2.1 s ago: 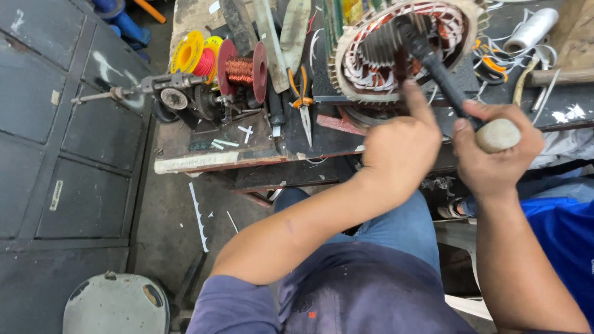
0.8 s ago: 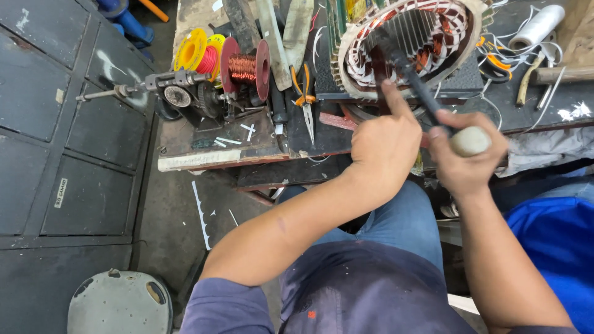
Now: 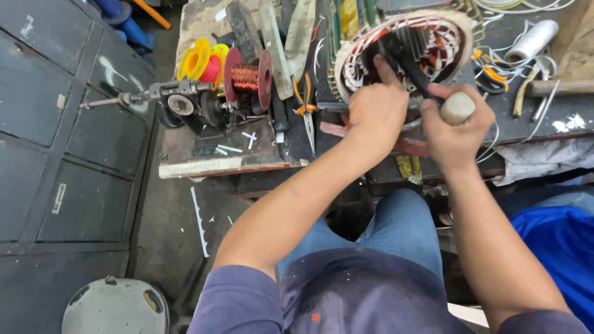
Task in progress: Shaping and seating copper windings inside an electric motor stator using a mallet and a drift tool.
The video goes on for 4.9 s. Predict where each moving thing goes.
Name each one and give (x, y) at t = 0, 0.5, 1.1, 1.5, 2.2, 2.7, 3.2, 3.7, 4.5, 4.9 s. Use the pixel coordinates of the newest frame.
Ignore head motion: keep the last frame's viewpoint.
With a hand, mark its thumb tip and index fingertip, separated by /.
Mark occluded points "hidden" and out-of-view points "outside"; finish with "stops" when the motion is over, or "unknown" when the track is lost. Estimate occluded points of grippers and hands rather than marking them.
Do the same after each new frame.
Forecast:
mallet with black handle and pale head: (418, 78) (442, 83) (556, 67) (532, 123) (500, 91) (500, 96) (486, 94) (478, 90) (465, 80) (469, 79)
flat reddish-brown drift strip: (373, 63) (397, 70) (297, 47) (412, 133) (408, 88) (377, 81) (374, 63) (363, 93) (397, 75) (394, 76)
left hand: (386, 99)/(377, 56) (393, 122)/(396, 77) (284, 107)/(274, 101) (366, 175)/(372, 143) (419, 149)/(402, 102) (340, 122)/(336, 100) (334, 103)/(330, 84) (349, 143)/(354, 105) (407, 139)/(398, 91) (404, 135)/(392, 94)
right hand: (431, 101)/(433, 93) (450, 109)/(455, 102) (564, 108)/(586, 96) (551, 177)/(570, 165) (535, 134)/(546, 114) (529, 135)/(544, 125) (514, 136)/(534, 137) (508, 135)/(522, 119) (496, 114)/(501, 97) (495, 112)/(504, 94)

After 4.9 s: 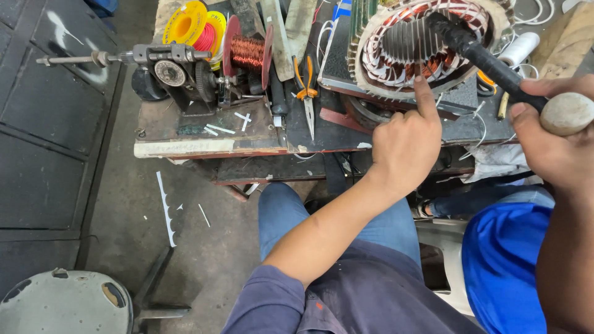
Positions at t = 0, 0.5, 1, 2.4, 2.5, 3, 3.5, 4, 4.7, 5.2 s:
mallet with black handle and pale head: (497, 70) (484, 66) (483, 76) (475, 61) (477, 65) (473, 62) (468, 70) (456, 64) (474, 54) (478, 61)
flat reddish-brown drift strip: (418, 60) (418, 61) (421, 63) (424, 56) (424, 59) (422, 63) (419, 60) (413, 41) (419, 54) (418, 60)
left hand: (418, 123)/(415, 79) (415, 129)/(416, 78) (429, 121)/(421, 77) (435, 113)/(421, 71) (437, 116)/(421, 75) (434, 120)/(423, 75) (433, 123)/(419, 78) (428, 89)/(416, 48) (434, 114)/(418, 69) (440, 121)/(427, 74)
right hand: (518, 104)/(529, 87) (515, 99)/(521, 82) (505, 106)/(509, 98) (490, 88)/(498, 80) (494, 94)/(500, 85) (500, 91)/(507, 80) (488, 105)/(494, 92) (461, 87)/(464, 67) (489, 84)/(493, 69) unknown

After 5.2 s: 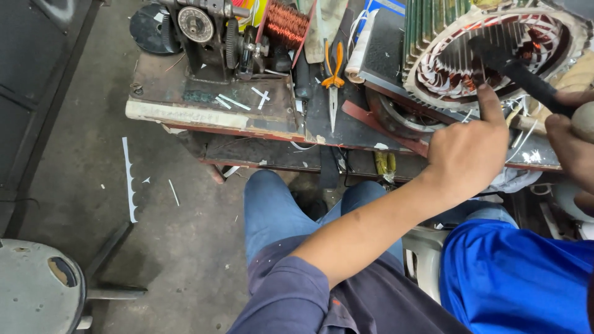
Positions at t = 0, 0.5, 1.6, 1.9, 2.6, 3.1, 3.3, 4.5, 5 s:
mallet with black handle and pale head: (534, 84) (530, 90) (517, 72) (541, 94) (524, 121) (510, 119) (506, 118) (482, 97) (491, 86)
flat reddish-brown drift strip: (479, 71) (480, 71) (472, 48) (464, 71) (465, 73) (466, 69) (476, 73) (449, 47) (436, 38)
left hand: (488, 136)/(483, 87) (488, 130)/(477, 82) (480, 99)/(472, 54) (449, 137)/(461, 78) (438, 126)/(468, 84) (435, 112)/(466, 79) (445, 117)/(479, 82) (423, 92)/(452, 53) (425, 73)/(445, 36)

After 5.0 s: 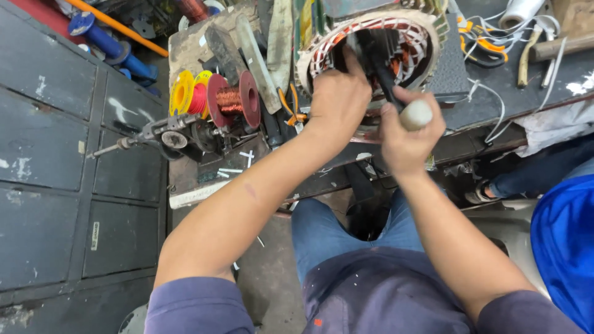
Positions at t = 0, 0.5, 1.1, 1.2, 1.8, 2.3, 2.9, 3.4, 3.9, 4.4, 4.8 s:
mallet with black handle and pale head: (388, 83) (400, 96) (395, 103) (400, 100) (384, 106) (395, 103) (392, 100) (388, 108) (384, 109) (390, 93) (389, 87)
flat reddish-brown drift strip: (341, 56) (349, 76) (349, 82) (348, 82) (348, 84) (349, 81) (352, 74) (351, 84) (341, 87) (335, 71) (333, 65)
left hand: (350, 87)/(346, 50) (360, 119)/(362, 84) (354, 129)/(359, 93) (356, 129)/(359, 92) (369, 131)/(356, 94) (387, 124)/(362, 94) (367, 113)/(366, 78) (377, 125)/(362, 98) (350, 127)/(353, 99) (348, 104)/(343, 71) (346, 97)/(342, 73)
right hand: (387, 108)/(393, 100) (401, 125)/(412, 111) (401, 134)/(411, 122) (401, 138)/(411, 125) (387, 141)/(399, 130) (400, 134)/(412, 124) (405, 137)/(412, 129) (397, 141)/(409, 129) (392, 137)/(402, 126) (392, 118)/(402, 111) (390, 114)/(397, 107)

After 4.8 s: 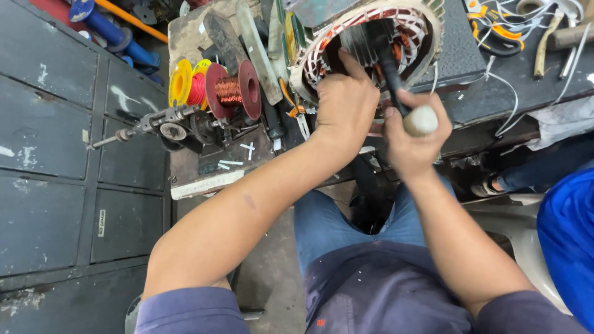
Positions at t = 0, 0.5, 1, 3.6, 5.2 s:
mallet with black handle and pale head: (393, 79) (386, 85) (495, 107) hidden hidden
flat reddish-brown drift strip: (334, 54) (362, 60) (233, 26) (268, 28) (273, 73)
green motor stator with copper windings: (365, 46) (365, 46) (365, 46) (364, 28) (363, 38)
left hand: (348, 88)/(344, 62) (323, 151)/(329, 105) (271, 66)/(261, 53) (307, 82)/(292, 68) (303, 81)/(287, 79)
right hand: (393, 108)/(401, 100) (387, 101)/(391, 96) (524, 143)/(531, 152) unknown

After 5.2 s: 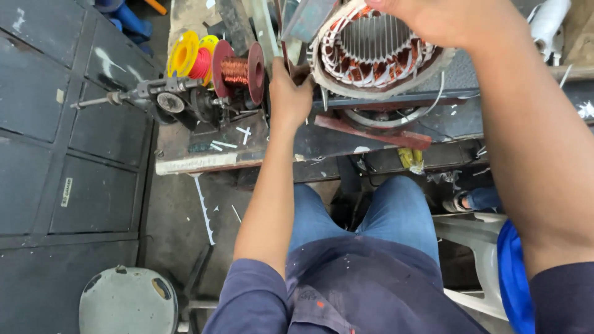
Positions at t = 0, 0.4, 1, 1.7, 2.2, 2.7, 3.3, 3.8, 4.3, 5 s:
mallet with black handle and pale head: hidden hidden (503, 47) (568, 58) (465, 102) (423, 88) (411, 79) (417, 66) (438, 71) (426, 88)
flat reddish-brown drift strip: (286, 58) (278, 65) (286, 101) (384, 69) (374, 76) (372, 74) (369, 73) (371, 50) (368, 61) (368, 83)
left hand: (314, 71)/(298, 66) (304, 75)/(289, 77) (295, 129)/(302, 133) (395, 99)/(391, 123) (386, 93)/(389, 109) (381, 91)/(382, 109) (388, 101)/(366, 90) (383, 98)/(372, 57) (380, 108)/(376, 68) (395, 127)/(375, 90)

